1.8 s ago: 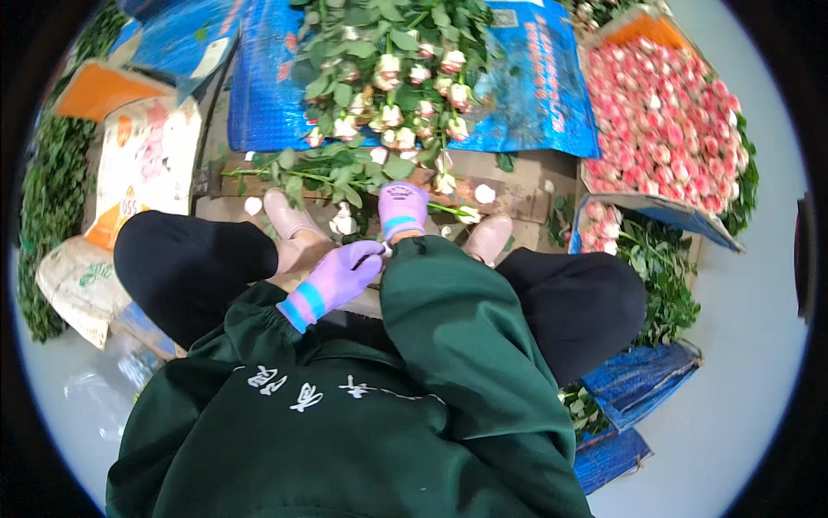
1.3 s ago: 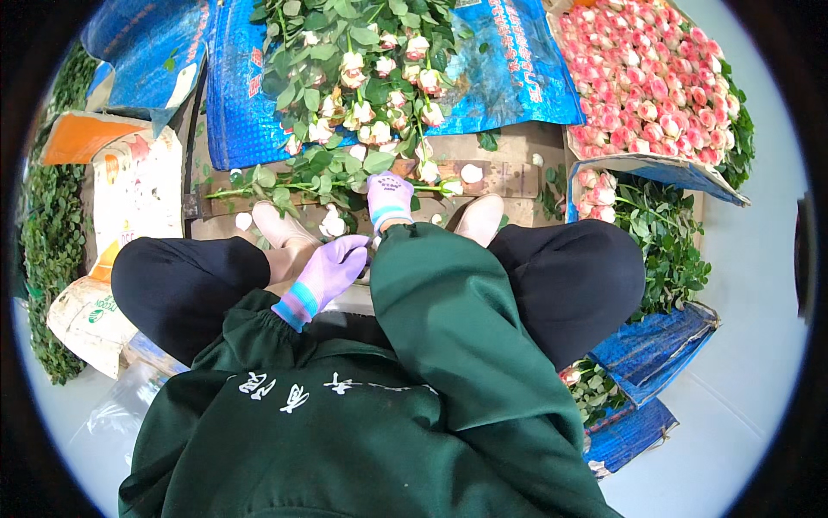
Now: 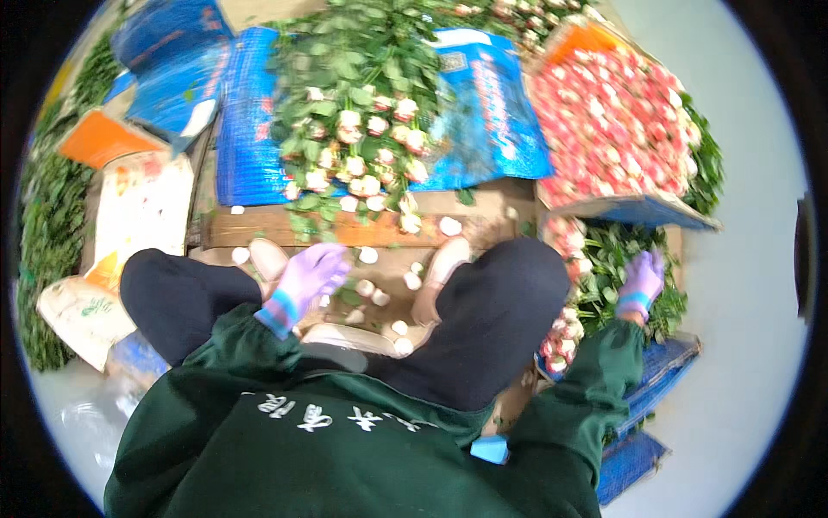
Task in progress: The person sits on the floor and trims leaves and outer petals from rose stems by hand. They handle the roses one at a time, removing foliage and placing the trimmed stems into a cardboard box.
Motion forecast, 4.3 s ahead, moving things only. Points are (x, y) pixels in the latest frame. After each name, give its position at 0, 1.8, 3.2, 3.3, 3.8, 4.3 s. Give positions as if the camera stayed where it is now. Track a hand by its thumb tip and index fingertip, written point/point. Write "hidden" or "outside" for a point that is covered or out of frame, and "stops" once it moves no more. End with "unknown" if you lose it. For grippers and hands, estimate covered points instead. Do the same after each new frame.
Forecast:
pair of pink roses with leafy stems: hidden (342, 103) (239, 87) (243, 81) (305, 114) (363, 105)
left hand: (339, 256)/(342, 249) (312, 174)/(303, 164) (243, 120)/(260, 74) (261, 137)/(267, 78) (290, 171)/(325, 104) (323, 121)/(364, 114)
right hand: (643, 252)/(651, 248) (393, 100)/(397, 97) (321, 40)/(325, 41) (315, 42)/(315, 49) (331, 82)/(314, 84) (410, 70)/(388, 65)

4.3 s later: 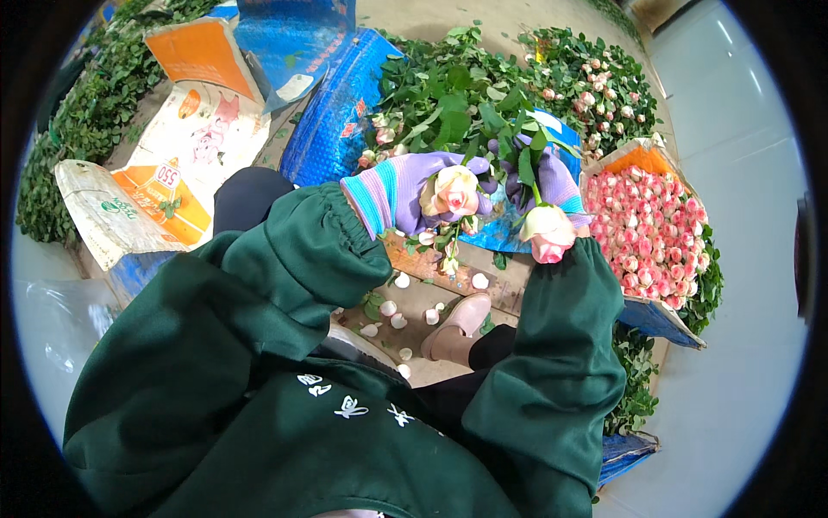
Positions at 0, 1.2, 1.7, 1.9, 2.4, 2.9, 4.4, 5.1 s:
pair of pink roses with leafy stems: (485, 162) (464, 179) (446, 183) (444, 181) (439, 191) (436, 195) (419, 205) (387, 236)
left hand: (466, 163)/(492, 172) (470, 169)/(485, 176) (464, 169)/(484, 182) (461, 162)/(491, 181) (445, 251)/(469, 214) (456, 240)/(472, 204) (413, 252)/(418, 248) (387, 300)/(397, 296)
right hand: (523, 149)/(507, 136) (483, 155)/(473, 152) (473, 227)/(466, 166) (476, 214)/(468, 167) (462, 235)/(457, 184) (456, 238)/(454, 181) (444, 215)/(447, 206) (443, 268)/(450, 268)

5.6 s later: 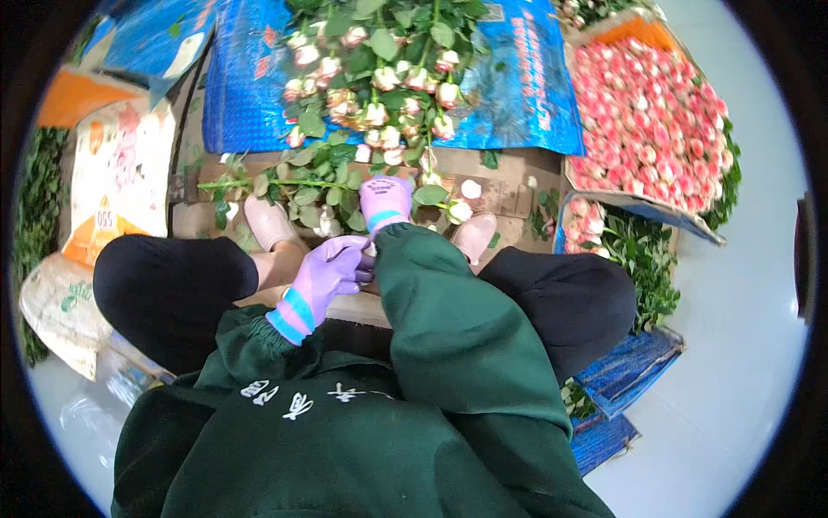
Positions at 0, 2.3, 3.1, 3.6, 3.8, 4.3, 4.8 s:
pair of pink roses with leafy stems: (339, 186) (574, 406) hidden hidden hidden hidden hidden
pink and white rose with slender stem: hidden hidden hidden (472, 37) (498, 2) outside (556, 0)
pink and cream rose with leafy stem: hidden hidden hidden (484, 29) outside outside (584, 11)
large pink rose with thick stem: hidden hidden hidden (454, 38) (508, 18) outside (498, 33)
left hand: (357, 249)/(367, 243) (225, 92)/(273, 71) (304, 0)/(321, 13) (310, 12)/(327, 24) (315, 18)/(330, 29) (394, 13)/(393, 26) (456, 1)/(461, 23)
right hand: (376, 194)/(376, 198) (616, 434)/(624, 433) (440, 42)/(473, 40) (471, 50)/(466, 43) (511, 27)/outside (552, 1)/outside (581, 10)/outside

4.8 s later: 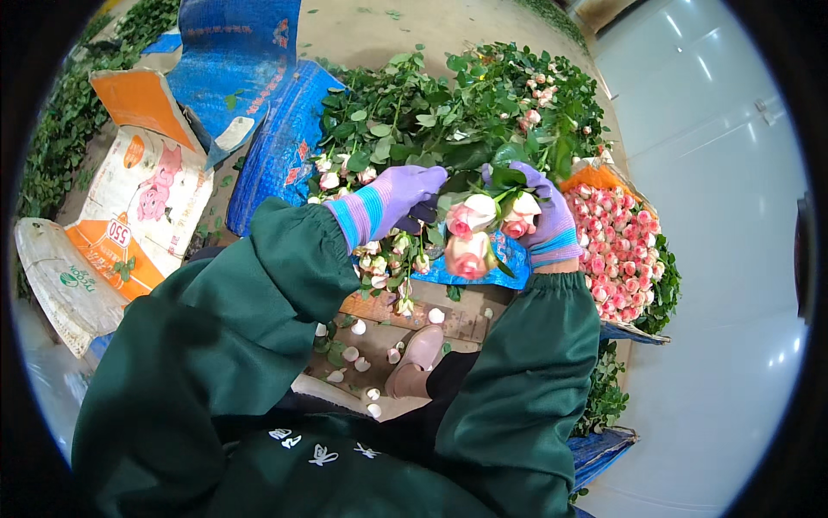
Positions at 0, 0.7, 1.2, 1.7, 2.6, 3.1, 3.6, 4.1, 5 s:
pink and white rose with slender stem: (507, 175) (556, 206) (516, 216) (485, 206) (452, 173) (453, 179) (542, 180) (411, 239) hidden
pink and cream rose with leafy stem: (524, 181) (562, 213) (526, 215) (498, 205) (392, 186) (390, 196) (378, 195) (377, 188) (366, 151)
large pink rose with thick stem: (466, 201) (414, 167) (438, 179) (420, 182) (372, 173) (360, 180) (353, 184) (335, 181) (321, 172)
left hand: (444, 179)/(445, 192) (416, 177)/(406, 179) (464, 182)/(475, 195) (430, 179)/(440, 188) (398, 189)/(376, 173) (369, 177)/(381, 178) (372, 188)/(386, 188) (367, 184)/(385, 176) (334, 173)/(357, 161)
right hand: (522, 181)/(506, 166) (558, 195)/(540, 181) (511, 204)/(499, 189) (490, 190)/(472, 188) (455, 194)/(452, 184) (444, 171)/(433, 171) (533, 192)/(533, 153) (421, 154)/(412, 166) (403, 185)/(412, 132)

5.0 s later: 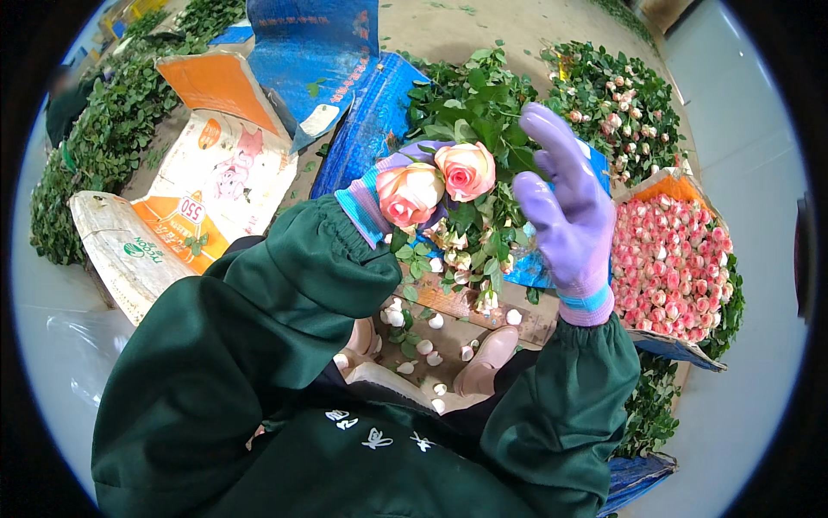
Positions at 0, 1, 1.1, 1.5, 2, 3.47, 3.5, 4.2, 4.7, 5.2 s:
pink and cream rose with leafy stem: (476, 145) (484, 194) (475, 189) (498, 200) (581, 192) (391, 275) (393, 276) (378, 284) (385, 275) (388, 270)
large pink rose with thick stem: (430, 162) (446, 183) (437, 181) (462, 196) (446, 149) (255, 132) (258, 131) (252, 108) (260, 107) (266, 105)
left hand: (444, 165)/(466, 154) (476, 184)/(491, 185) (459, 179)/(467, 179) (491, 232)/(483, 200) (422, 198)/(415, 181) (281, 80)/(293, 72) (280, 80)/(293, 71) (272, 114)/(293, 78) (281, 99)/(294, 77) (293, 95)/(306, 74)
right hand: (521, 183)/(531, 130) (513, 216)/(510, 197) (521, 223)/(519, 198) (504, 207)/(495, 198) (570, 223)/(566, 221) (434, 307)/(435, 305) (434, 306)/(436, 305) (411, 310)/(411, 312) (417, 302)/(421, 295) (466, 297)/(469, 289)

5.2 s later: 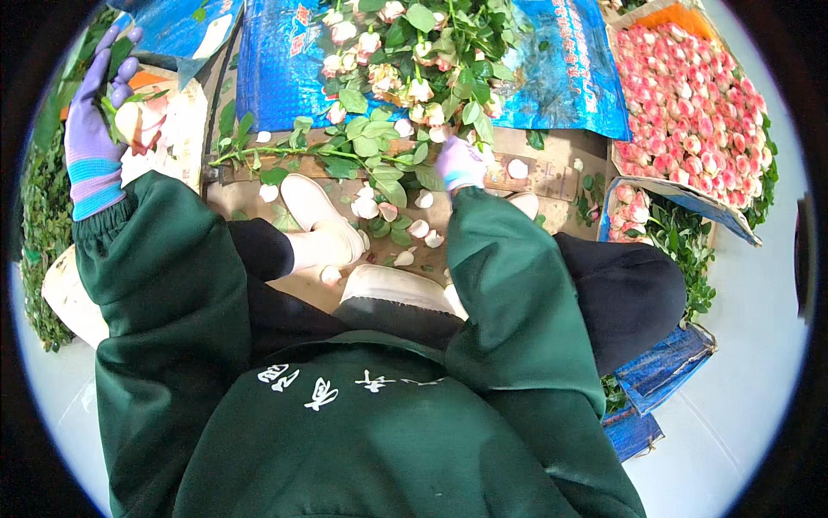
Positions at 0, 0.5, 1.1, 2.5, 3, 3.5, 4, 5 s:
pink and cream rose with leafy stem: (343, 155) (343, 155) (343, 165) (698, 324) hidden hidden hidden hidden
large pink rose with thick stem: (91, 93) (88, 95) (99, 84) (149, 39) (209, 46) (355, 77) (362, 163) (394, 172)
left hand: (107, 61)/(121, 29) (107, 64)/(120, 34) (127, 59)/(131, 25) (156, 70)/(165, 23) (314, 121)/(316, 115) (438, 253)/(433, 229) (424, 243)/(423, 228) (406, 238)/(410, 228)
right hand: (448, 156)/(449, 145) (437, 148)/(432, 133) (408, 178)/(406, 169) (656, 311)/(662, 309) (716, 203)/(712, 159) (440, 159)/(447, 155) (446, 174)/(443, 170) (433, 174)/(431, 173)

